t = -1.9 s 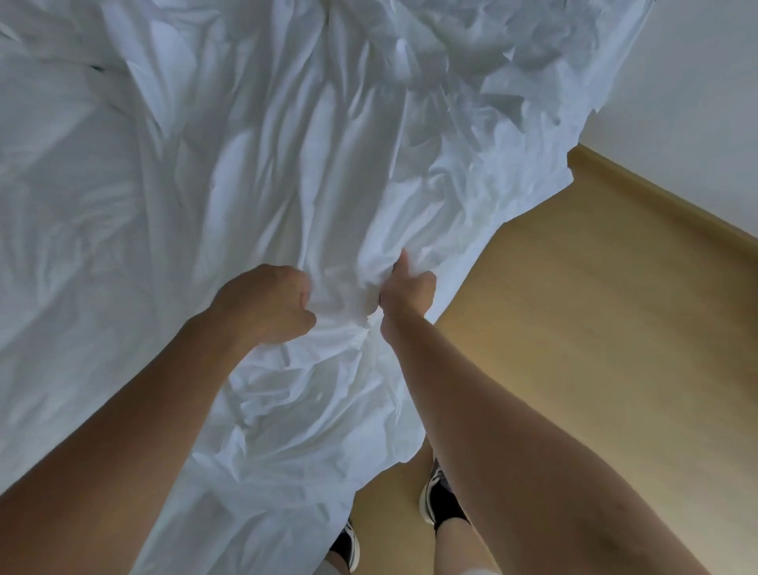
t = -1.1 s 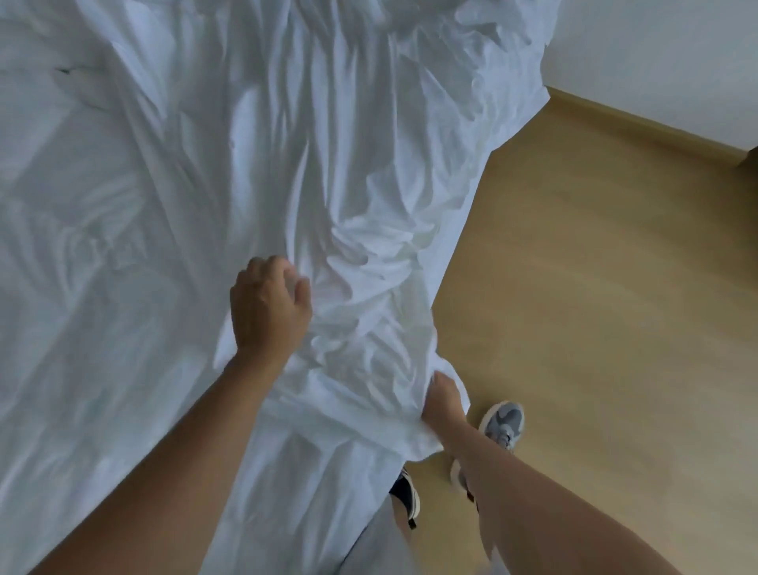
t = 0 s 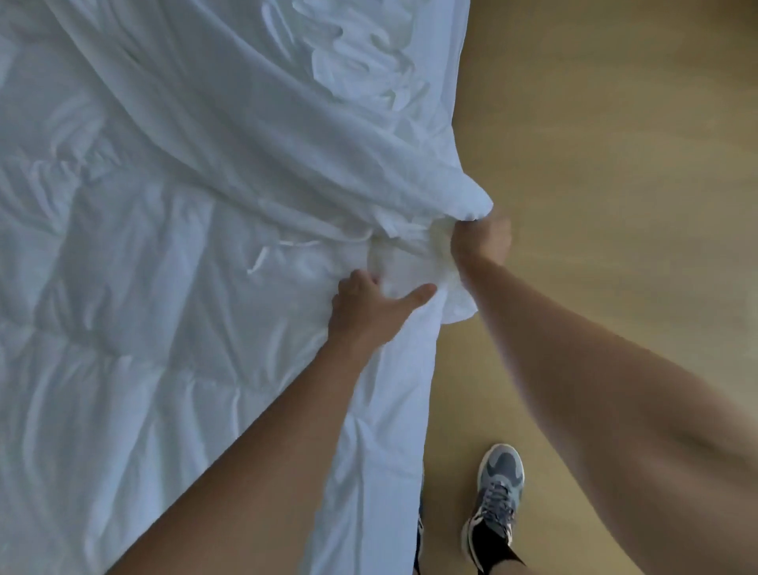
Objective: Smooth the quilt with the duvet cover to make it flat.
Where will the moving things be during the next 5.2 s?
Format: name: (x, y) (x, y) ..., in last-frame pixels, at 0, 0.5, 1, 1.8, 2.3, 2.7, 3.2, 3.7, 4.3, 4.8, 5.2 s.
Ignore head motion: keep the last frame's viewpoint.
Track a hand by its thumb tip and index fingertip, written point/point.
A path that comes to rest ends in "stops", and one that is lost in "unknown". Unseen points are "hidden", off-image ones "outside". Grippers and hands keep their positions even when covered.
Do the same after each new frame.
white duvet cover: (308, 83) (320, 85) (307, 52) (292, 74) (248, 102) (220, 135) (196, 140) (157, 121) (158, 106) stops
white padded quilt: (154, 320) (142, 304) outside outside outside outside outside outside outside outside outside
left hand: (429, 284)/(378, 291) (359, 270)/(361, 270) (244, 203)/(250, 204) (192, 297)/(205, 310) (43, 254)/(82, 263) outside outside outside outside outside outside
right hand: (470, 220)/(463, 219) (439, 321)/(437, 330) (264, 231)/(251, 182) (108, 256)/(134, 223) (54, 310)/(68, 320) outside/(27, 370) outside outside outside outside outside

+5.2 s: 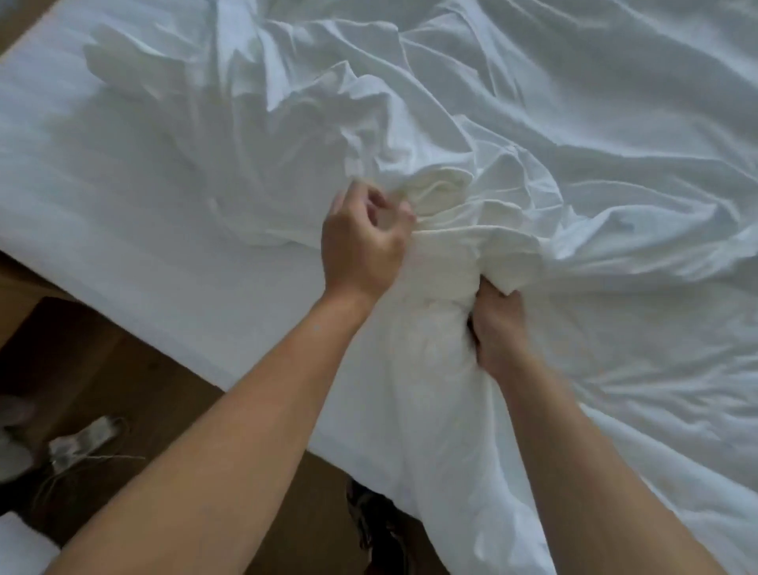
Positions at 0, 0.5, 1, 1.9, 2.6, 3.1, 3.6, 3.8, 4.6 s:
white duvet cover: (497, 119) (426, 127) (439, 136) (450, 151) (450, 157) (441, 164) (418, 127) (411, 131) (405, 130)
white padded quilt: (616, 415) (649, 399) (690, 434) (741, 484) stops
left hand: (408, 206)/(386, 208) (304, 191)/(307, 196) (294, 180)/(263, 181) (324, 162)/(302, 180) (248, 128)/(215, 160) (277, 251)/(224, 266) (359, 320)/(387, 264) (372, 327)/(358, 282) (397, 358)/(380, 334)
right hand: (467, 274)/(460, 269) (413, 408)/(416, 437) (469, 506)/(465, 551) (352, 379)/(374, 400) (294, 412)/(333, 417) (309, 310)/(308, 308) (393, 399)/(416, 433) (398, 413)/(411, 450) (462, 438)/(451, 459)

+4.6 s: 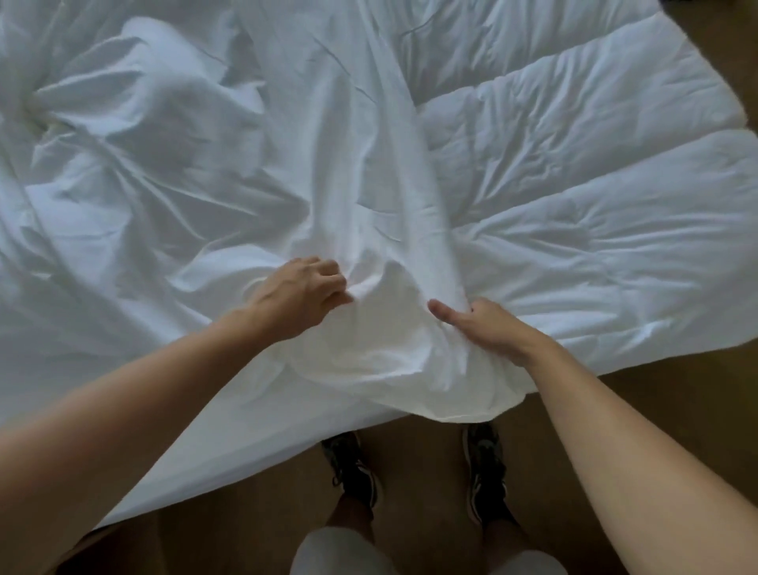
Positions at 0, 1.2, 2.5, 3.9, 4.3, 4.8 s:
white duvet cover: (213, 166) (247, 126) (322, 242) (368, 240) (397, 244) (428, 234)
left hand: (353, 296)/(330, 296) (474, 293)/(479, 264) (505, 424)/(506, 433) unknown
right hand: (431, 297)/(444, 322) (486, 278)/(483, 310) (489, 404)/(490, 392) (569, 409)/(584, 414) (577, 410)/(595, 417) (521, 347)/(522, 343)

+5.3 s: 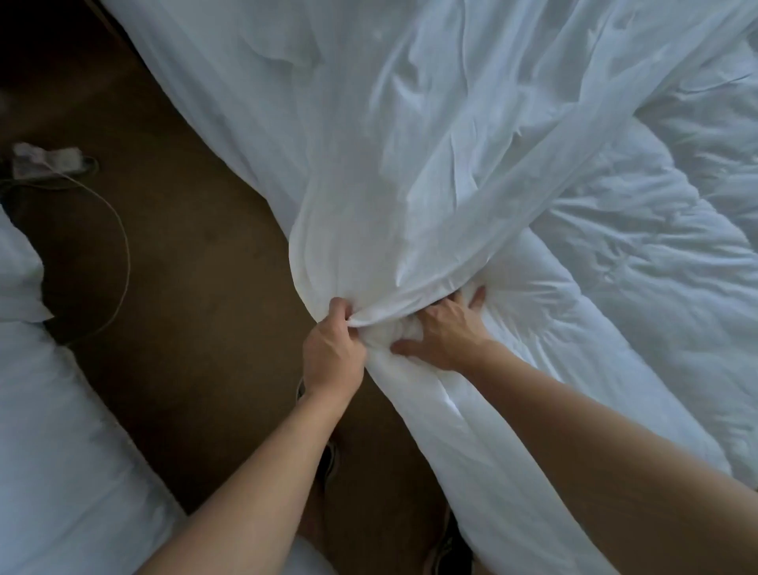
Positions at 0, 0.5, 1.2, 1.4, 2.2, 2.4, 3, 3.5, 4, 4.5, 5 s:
white duvet cover: (462, 107) (489, 85) (420, 48) (417, 33) (422, 35) (413, 27) (411, 10) (462, 28) (447, 64) (395, 79) (420, 68)
white padded quilt: (628, 332) (517, 357) (517, 357) (517, 357) (521, 319) (516, 315) (528, 312) (552, 274) (545, 352) (527, 348) (542, 341)
left hand: (345, 324)/(350, 318) (341, 314)/(335, 313) (343, 245)/(301, 215) (351, 217)/(342, 204) (316, 215)/(317, 240) (317, 221)/(317, 241) (331, 340)/(340, 372) (316, 273)/(299, 267) (284, 252)/(303, 284) (307, 280)/(319, 318) (319, 378)/(344, 411)
right hand: (389, 345)/(401, 284) (403, 306)/(379, 262) (364, 186)/(367, 194) (349, 157)/(358, 151) (380, 195)/(399, 208) (376, 166)/(366, 177) (361, 153)/(352, 147) (355, 225)/(378, 197) (350, 255)/(368, 282) (367, 229)/(376, 215) (388, 210)/(395, 198)

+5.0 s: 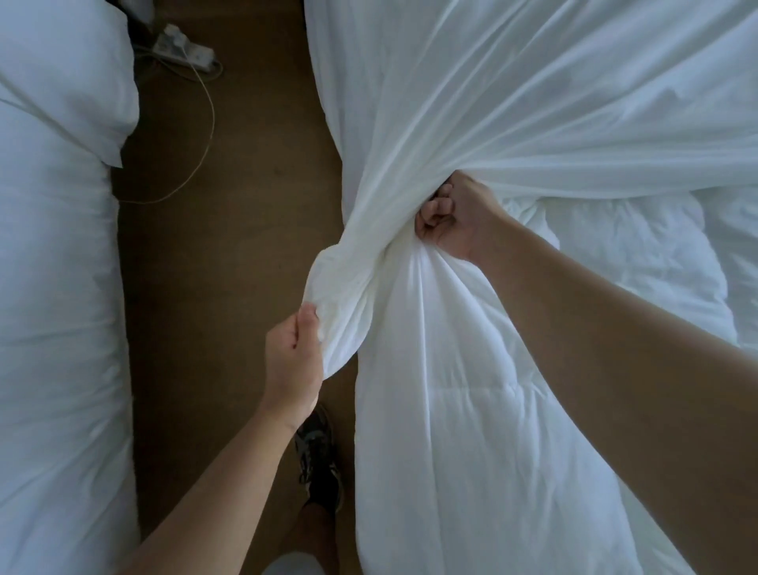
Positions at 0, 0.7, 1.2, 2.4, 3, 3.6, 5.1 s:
white duvet cover: (533, 83) (558, 107) (548, 103) (704, 176) (755, 218) outside outside
white padded quilt: (521, 403) (490, 424) (495, 404) outside stops
left hand: (312, 307)/(317, 348) (392, 222)/(370, 240) (364, 295)/(354, 275) (624, 454)/(613, 392) outside/(742, 427) outside outside
right hand: (444, 199)/(456, 187) (403, 221)/(417, 219) (412, 241)/(413, 237) (683, 385)/(658, 399) outside outside outside

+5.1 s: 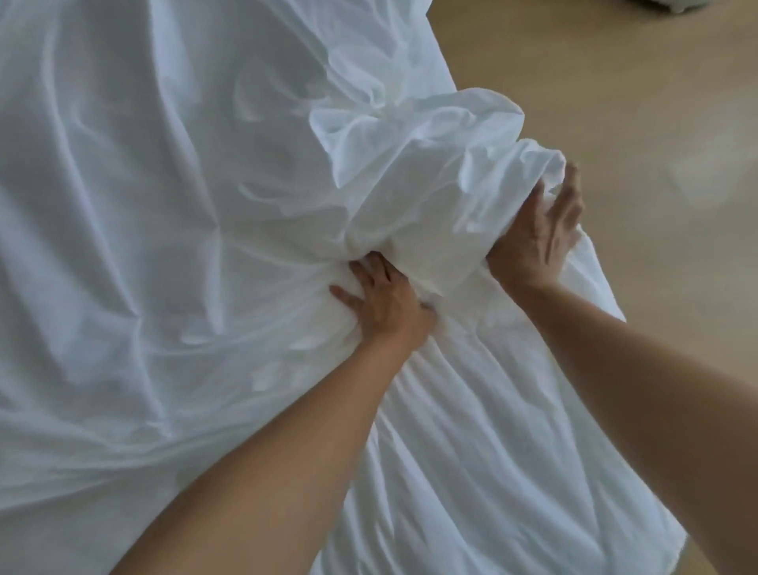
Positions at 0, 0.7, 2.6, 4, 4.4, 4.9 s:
white duvet cover: (225, 202) (333, 131) outside outside outside outside
white padded quilt: (497, 439) (479, 400) (426, 354) (426, 354) (426, 354) hidden
left hand: (426, 307)/(376, 252) (483, 259)/(417, 226) (578, 252)/(612, 251) (433, 67)/(392, 68) (382, 145)/(389, 133) outside
right hand: (482, 214)/(536, 165) (497, 202)/(520, 191) outside (475, 124)/(506, 123) outside outside

